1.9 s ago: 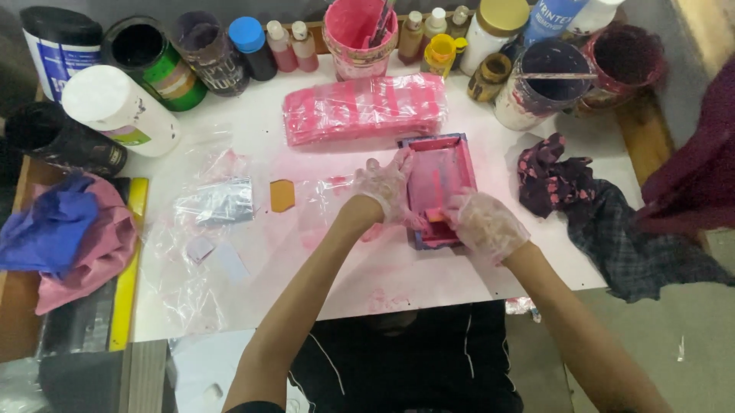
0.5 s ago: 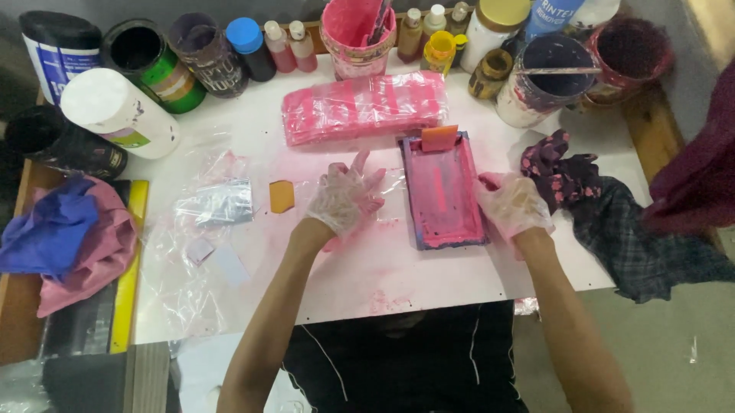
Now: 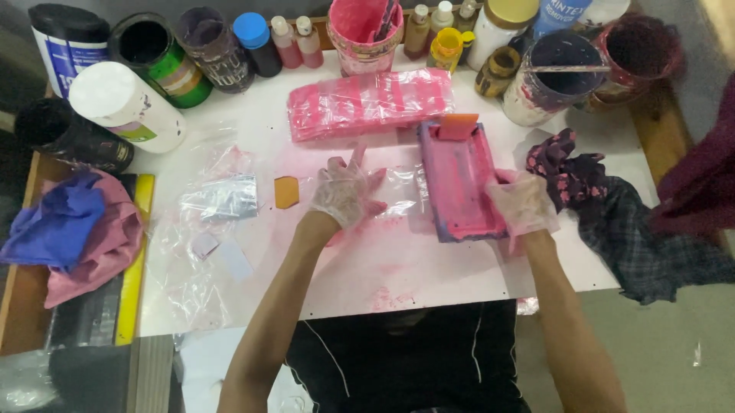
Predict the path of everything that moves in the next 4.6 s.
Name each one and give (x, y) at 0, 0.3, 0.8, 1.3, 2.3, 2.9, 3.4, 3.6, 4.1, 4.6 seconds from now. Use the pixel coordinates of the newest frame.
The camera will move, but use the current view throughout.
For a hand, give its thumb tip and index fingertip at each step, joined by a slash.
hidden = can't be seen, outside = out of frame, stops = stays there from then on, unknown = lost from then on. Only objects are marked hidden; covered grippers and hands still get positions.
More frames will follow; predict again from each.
pink-inked screen printing frame: (462, 181) (517, 157) (454, 179) (410, 187) stops
small orange squeegee: (457, 127) (521, 96) (450, 120) (404, 134) (404, 135) (392, 141) (403, 180) (418, 206) (406, 182) (405, 144)
left hand: (387, 211)/(387, 174) (390, 210)/(383, 168) (375, 158)/(370, 138) (392, 179)/(375, 153) (390, 178)/(370, 140) (388, 185)/(380, 149) (391, 227)/(380, 158) (391, 228)/(381, 160) (388, 229)/(383, 158) (387, 226)/(384, 155)
right hand: (480, 180)/(488, 177) (544, 164)/(549, 155) (474, 173)/(487, 170) (433, 183)/(440, 178) (432, 148)/(428, 135) (413, 149)/(407, 139) (415, 184)/(415, 179) (429, 214)/(426, 204) (413, 199)/(413, 191) (405, 146)/(413, 149)

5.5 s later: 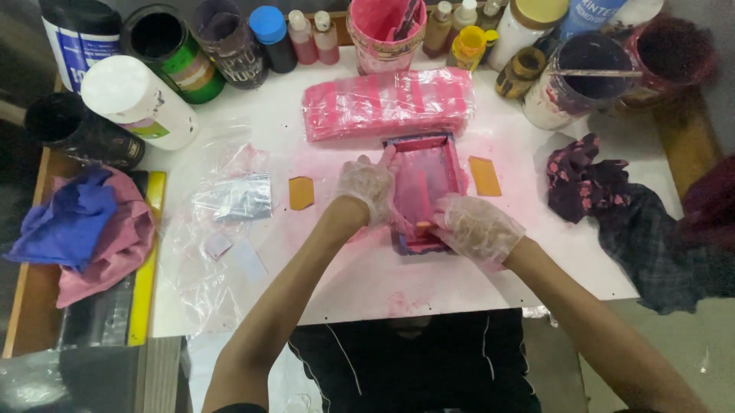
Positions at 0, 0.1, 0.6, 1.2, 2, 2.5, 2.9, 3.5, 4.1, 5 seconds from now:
small orange squeegee: (426, 227) (424, 207) (414, 179) (419, 155) (425, 193) (420, 180) (426, 214) (421, 186) (419, 153) (422, 166)
right hand: (436, 230)/(433, 219) (432, 210)/(431, 200) (423, 182)/(424, 182) (424, 163)/(434, 164) (433, 190)/(424, 192) (423, 184)/(427, 184) (431, 223)/(431, 216) (425, 205)/(429, 205) (420, 160)/(426, 162) (422, 190)/(416, 173)

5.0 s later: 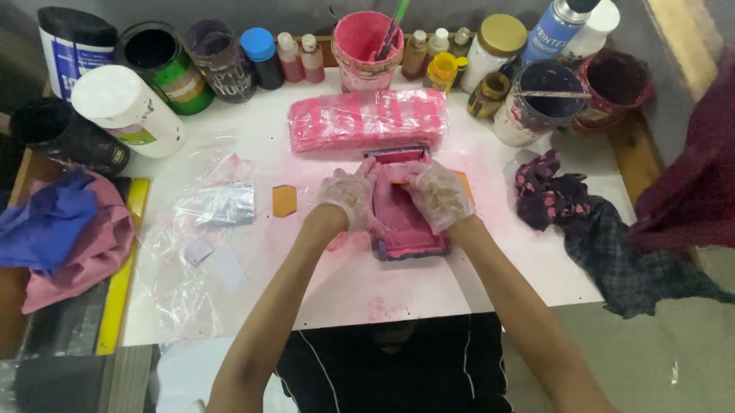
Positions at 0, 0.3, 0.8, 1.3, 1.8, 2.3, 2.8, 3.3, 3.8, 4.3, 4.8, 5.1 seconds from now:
small orange squeegee: (402, 179) (400, 193) (400, 177) (406, 197) (399, 195) (395, 191) (397, 165) (399, 196) (394, 162) (399, 184) (392, 169) (393, 184)
right hand: (402, 202)/(397, 186) (402, 209)/(399, 195) (404, 196)/(403, 185) (411, 198)/(408, 174) (399, 199)/(396, 189) (402, 193)/(403, 190) (402, 167)/(410, 167) (409, 197)/(407, 197) (396, 168)/(401, 167) (415, 185)/(400, 177) (392, 175)/(399, 174) (402, 186)/(405, 185)

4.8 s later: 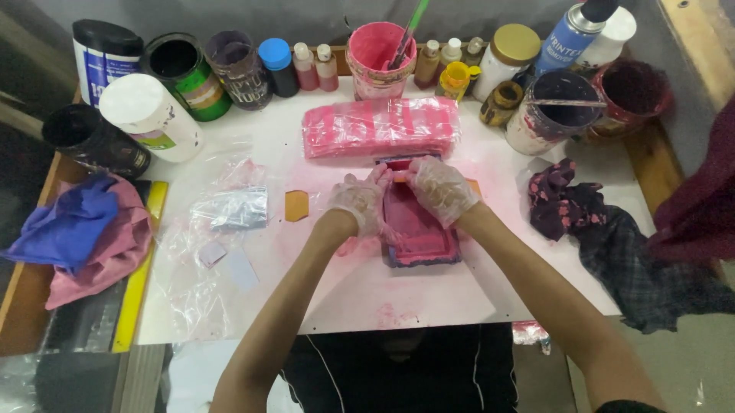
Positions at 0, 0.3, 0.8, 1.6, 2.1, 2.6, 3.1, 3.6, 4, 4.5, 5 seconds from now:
small orange squeegee: (402, 177) (402, 192) (404, 180) (405, 180) (408, 204) (409, 199) (406, 175) (409, 209) (410, 229) (402, 191) (405, 173)
right hand: (402, 183)/(409, 181) (411, 193)/(415, 193) (405, 182)/(404, 186) (404, 183)/(409, 185) (417, 192)/(413, 193) (416, 206)/(422, 212) (410, 190)/(412, 193) (416, 210)/(417, 214) (426, 217)/(426, 221) (400, 195)/(405, 200) (406, 179)/(412, 177)

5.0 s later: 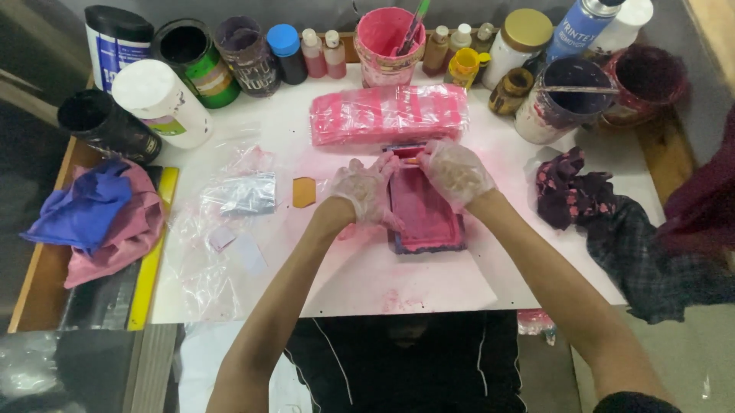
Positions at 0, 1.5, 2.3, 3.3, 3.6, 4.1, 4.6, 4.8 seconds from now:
small orange squeegee: (412, 161) (421, 201) (415, 153) (416, 147) (414, 180) (488, 151) stops
left hand: (405, 234)/(396, 161) (398, 228)/(402, 160) (397, 229)/(401, 161) (402, 215)/(406, 153) (401, 230)/(404, 162) (406, 231)/(397, 163) (413, 181)/(390, 170) (408, 188)/(394, 186)
right hand: (413, 167)/(419, 166) (426, 205)/(431, 202) (405, 165)/(405, 159) (407, 165)/(405, 155) (410, 194)/(410, 186) (493, 154)/(500, 146) (497, 154)/(493, 141) (495, 154)/(490, 141)

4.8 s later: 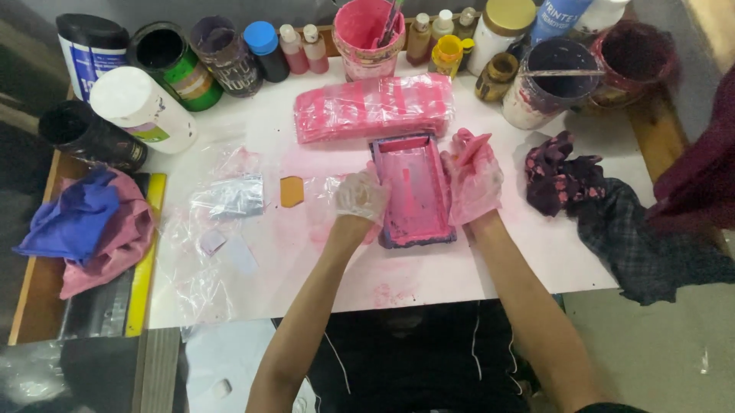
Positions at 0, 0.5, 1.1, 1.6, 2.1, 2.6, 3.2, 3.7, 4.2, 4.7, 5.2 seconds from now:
pink-inked screen printing frame: (412, 189) (400, 182) (337, 174) (365, 180) (382, 169) (360, 177) (373, 193) stops
small orange squeegee: (471, 148) (466, 150) (480, 142) (454, 142) (421, 125) (433, 119) (415, 133) (392, 148) (360, 148) (369, 197) (365, 160)
left hand: (392, 184)/(379, 182) (373, 180)/(357, 167) (307, 167)/(303, 164) (332, 171)/(328, 172) (348, 161)/(341, 166) (334, 167)/(326, 173) (348, 189)/(340, 193) (352, 178)/(333, 180) (357, 227)/(340, 156) (349, 233)/(346, 160) (347, 233)/(345, 161)
right hand: (477, 145)/(471, 132) (474, 143)/(464, 130) (491, 133)/(473, 123) (466, 126)/(448, 120) (431, 117)/(425, 112) (445, 111)/(440, 109) (423, 124)/(422, 125) (395, 136)/(395, 136) (368, 154)/(373, 152) (379, 200)/(382, 196) (364, 174)/(366, 170)

